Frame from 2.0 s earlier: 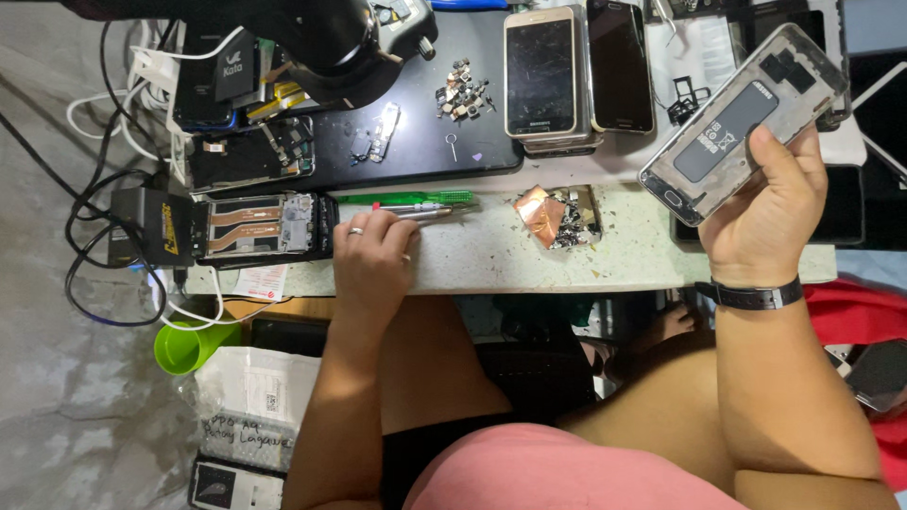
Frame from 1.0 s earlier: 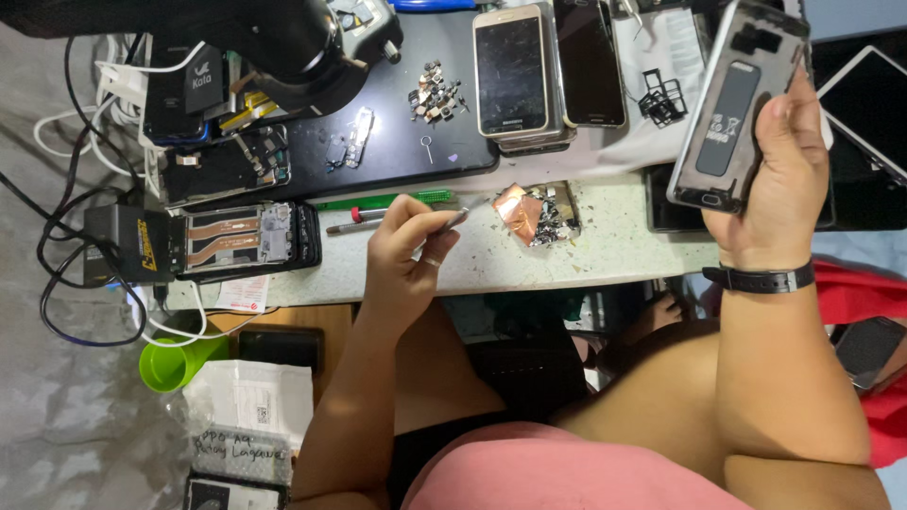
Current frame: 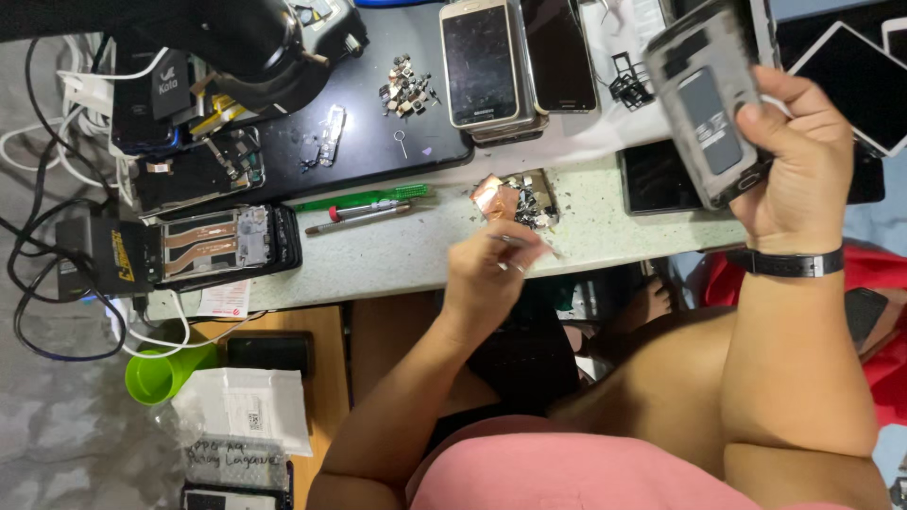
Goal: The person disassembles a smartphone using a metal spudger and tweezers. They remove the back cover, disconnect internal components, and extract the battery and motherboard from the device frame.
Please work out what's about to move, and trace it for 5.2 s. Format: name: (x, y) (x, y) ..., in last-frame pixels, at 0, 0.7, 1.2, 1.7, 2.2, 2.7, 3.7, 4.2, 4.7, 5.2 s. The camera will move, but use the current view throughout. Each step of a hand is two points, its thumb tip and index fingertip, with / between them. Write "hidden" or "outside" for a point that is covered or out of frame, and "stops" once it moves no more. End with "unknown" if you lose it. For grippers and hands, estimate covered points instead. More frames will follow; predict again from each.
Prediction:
partly disassembled silver smartphone: (713, 106) (573, 286) (563, 274) (566, 271) (568, 270) (568, 268) (566, 267) (567, 267) (581, 272) (557, 164)
thin metal spudger: (513, 242) (417, 259) (475, 341) (482, 328) (483, 307) (478, 298) (466, 289) (463, 277) (464, 286) (460, 256)
left hand: (542, 246)/(532, 241) (450, 257)/(443, 245) (491, 305)/(490, 302) (491, 298)/(495, 283) (495, 283)/(495, 267) (494, 272)/(494, 266) (488, 265)/(485, 264) (494, 259)/(488, 260) (495, 263)/(492, 266) (498, 232)/(479, 228)
right hand: (745, 107)/(760, 74) (579, 252)/(559, 246) (571, 241)/(559, 237) (566, 252)/(562, 238) (567, 250)/(561, 236) (566, 249)/(561, 236) (566, 247)/(560, 233) (567, 244)/(560, 231) (584, 243)/(575, 232) (585, 175)/(583, 124)

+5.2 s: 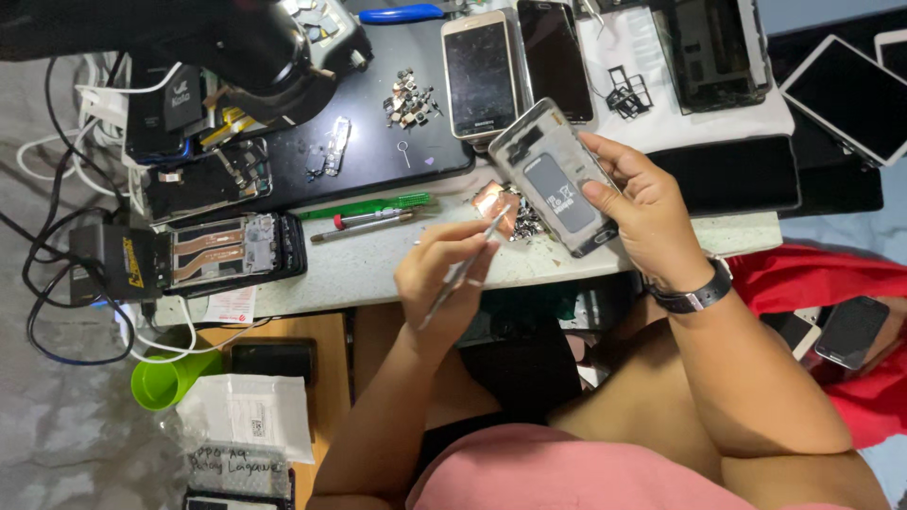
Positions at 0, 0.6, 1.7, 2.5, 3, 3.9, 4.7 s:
partly disassembled silver smartphone: (557, 177) (568, 165) (581, 147) (554, 127) (520, 122) (584, 163) (584, 167)
thin metal spudger: (463, 266) (508, 253) (515, 254) (467, 233) (456, 247) (502, 260) (506, 257)
left hand: (499, 243)/(482, 240) (534, 230)/(528, 224) (540, 233)/(535, 224) (490, 212)/(493, 191) (496, 206)/(488, 182) (528, 229)/(527, 214) (538, 220)/(535, 208)
right hand: (584, 187)/(581, 138) (596, 172)/(596, 128) (603, 164)/(614, 126) (577, 148)/(574, 112) (533, 155)/(561, 100) (649, 119)/(554, 128) (646, 125)/(556, 134)

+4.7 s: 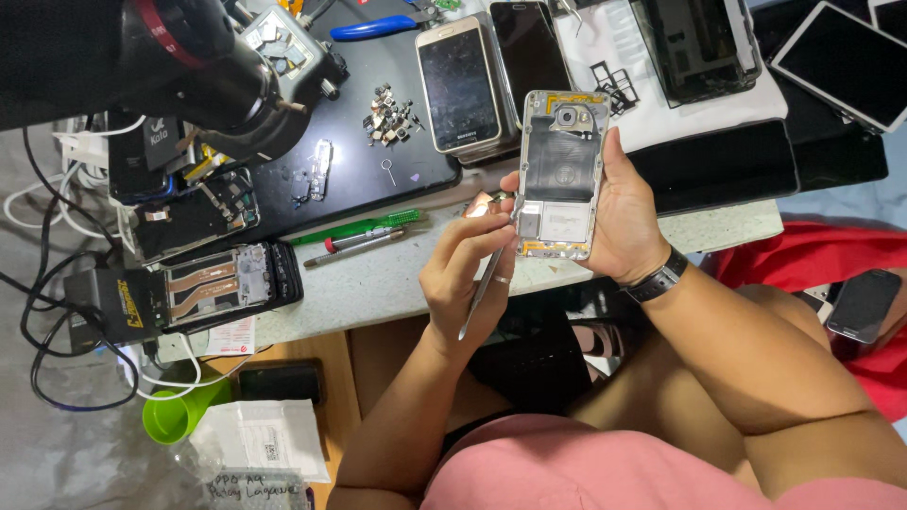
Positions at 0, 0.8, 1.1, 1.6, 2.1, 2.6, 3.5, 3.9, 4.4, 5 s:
partly disassembled silver smartphone: (561, 174) (573, 157) (575, 155) (576, 146) (576, 146) (581, 144) (579, 147) (577, 145) (598, 143) (589, 140)
thin metal spudger: (485, 279) (499, 296) (514, 310) (512, 303) (501, 300) (504, 294) (494, 297) (499, 295) (457, 271) (472, 254)
left hand: (515, 238)/(509, 228) (530, 262)/(522, 256) (546, 268)/(539, 265) (540, 263)/(536, 259) (534, 260)/(525, 254) (531, 259)/(523, 253) (528, 261)/(519, 256) (531, 258)/(519, 257) (490, 243)/(483, 234) (508, 234)/(501, 220)
right hand: (621, 127)/(529, 143) (640, 113)/(548, 117) (641, 118)/(551, 115) (627, 128)/(558, 127) (610, 138)/(579, 121) (592, 137)/(578, 104) (587, 144)/(578, 109) (580, 152)/(579, 103) (639, 124)/(574, 103) (583, 140)/(567, 123)

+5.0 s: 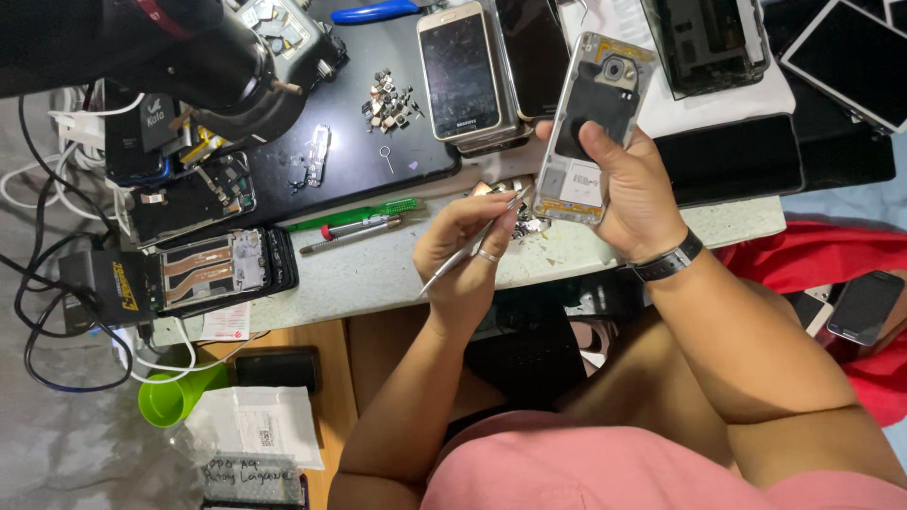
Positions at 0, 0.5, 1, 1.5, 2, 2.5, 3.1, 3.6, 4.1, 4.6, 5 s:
partly disassembled silver smartphone: (594, 127) (593, 129) (589, 133) (568, 135) (570, 133) (565, 135) (584, 136) (587, 137) (586, 143) (575, 143) (574, 132)
thin metal spudger: (472, 242) (492, 251) (502, 262) (513, 274) (514, 269) (489, 255) (459, 223) (486, 244) (506, 254) (476, 241) (495, 259)
left hand: (509, 222)/(502, 208) (541, 228)/(536, 215) (560, 231)/(543, 210) (541, 223)/(534, 207) (536, 221)/(528, 205) (528, 214)/(520, 204) (509, 202)/(502, 191) (527, 206)/(515, 202) (530, 202)/(523, 206) (520, 201)/(509, 197) (530, 217)/(521, 214)
right hand: (588, 128)/(573, 110) (603, 121)/(582, 93) (601, 133)/(586, 89) (578, 136)/(575, 88) (573, 143)/(574, 80) (561, 148)/(588, 82) (568, 139)/(616, 75) (566, 142)/(631, 74) (567, 143)/(628, 83) (572, 145)/(618, 83) (563, 179)/(624, 73)

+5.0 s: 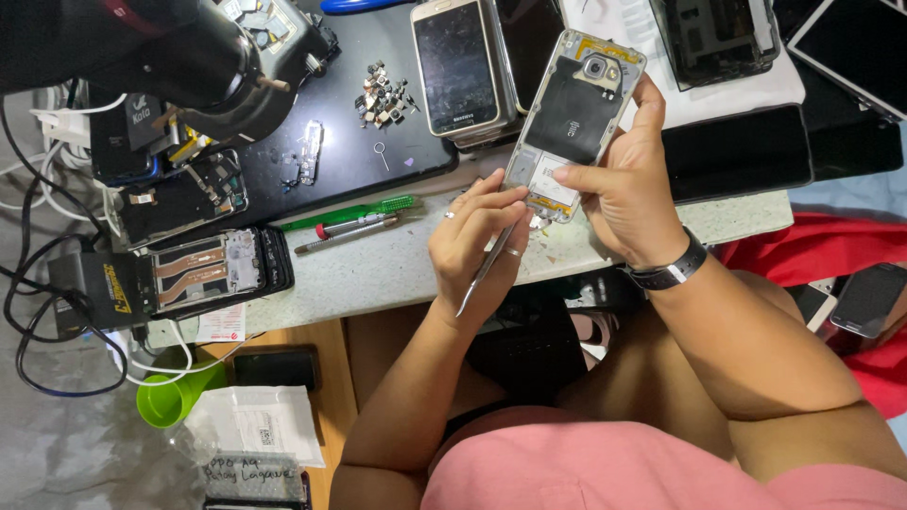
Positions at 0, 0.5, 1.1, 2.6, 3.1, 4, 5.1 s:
partly disassembled silver smartphone: (572, 125) (580, 131) (586, 127) (576, 115) (583, 111) (596, 111) (554, 222)
thin metal spudger: (492, 256) (527, 269) (532, 265) (436, 224) (459, 249) (480, 266) (432, 225)
left hand: (528, 213)/(518, 210) (533, 215)/(531, 212) (535, 212)/(531, 210) (485, 198)/(481, 193) (512, 216)/(502, 216) (533, 218)/(517, 219) (476, 194)/(476, 192)
right hand: (561, 173)/(624, 63) (558, 174)/(626, 71) (559, 172)/(631, 70) (549, 172)/(604, 67) (564, 180)/(598, 72) (572, 180)/(616, 58) (547, 216)/(552, 210)

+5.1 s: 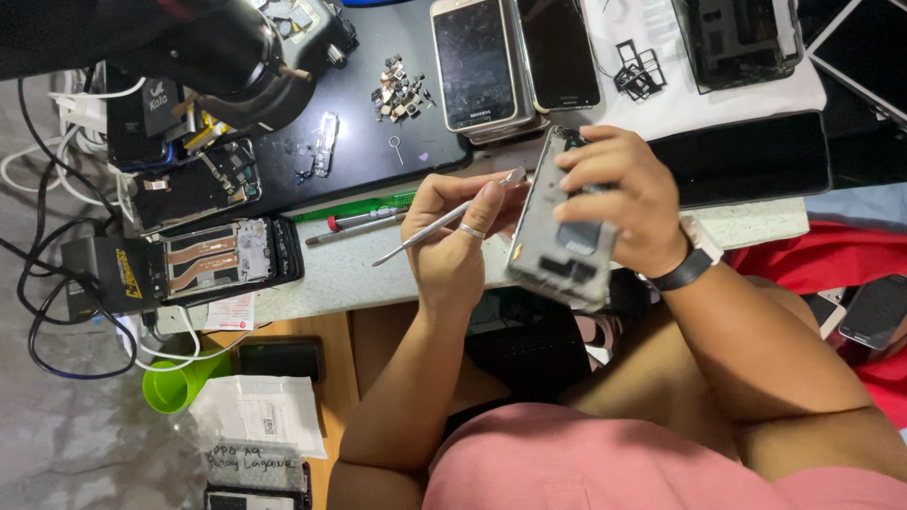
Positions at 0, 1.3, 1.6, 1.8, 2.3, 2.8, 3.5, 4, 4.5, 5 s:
partly disassembled silver smartphone: (567, 220) (586, 146) (583, 144) (584, 144) (593, 146) (591, 146) (598, 146) (590, 152) (602, 147) (612, 133)
thin metal spudger: (445, 220) (492, 214) (486, 220) (487, 221) (489, 222) (493, 228) (512, 253) (491, 230) (489, 229) (472, 236)
left hand: (490, 190)/(489, 188) (540, 186)/(533, 158) (535, 191)/(531, 174) (537, 190)/(533, 176) (539, 189)/(534, 174) (544, 194)/(539, 179) (558, 197)/(545, 198) (545, 193)/(535, 182) (538, 200)/(536, 192) (527, 212)/(516, 201)
right hand: (560, 214)/(565, 208) (590, 135)/(618, 72) (580, 138)/(620, 72) (577, 139)/(625, 69) (570, 144)/(640, 65) (573, 148)/(637, 70) (575, 154)/(642, 79) (566, 150)/(638, 82) (579, 137)/(645, 74) (601, 120)/(666, 72)

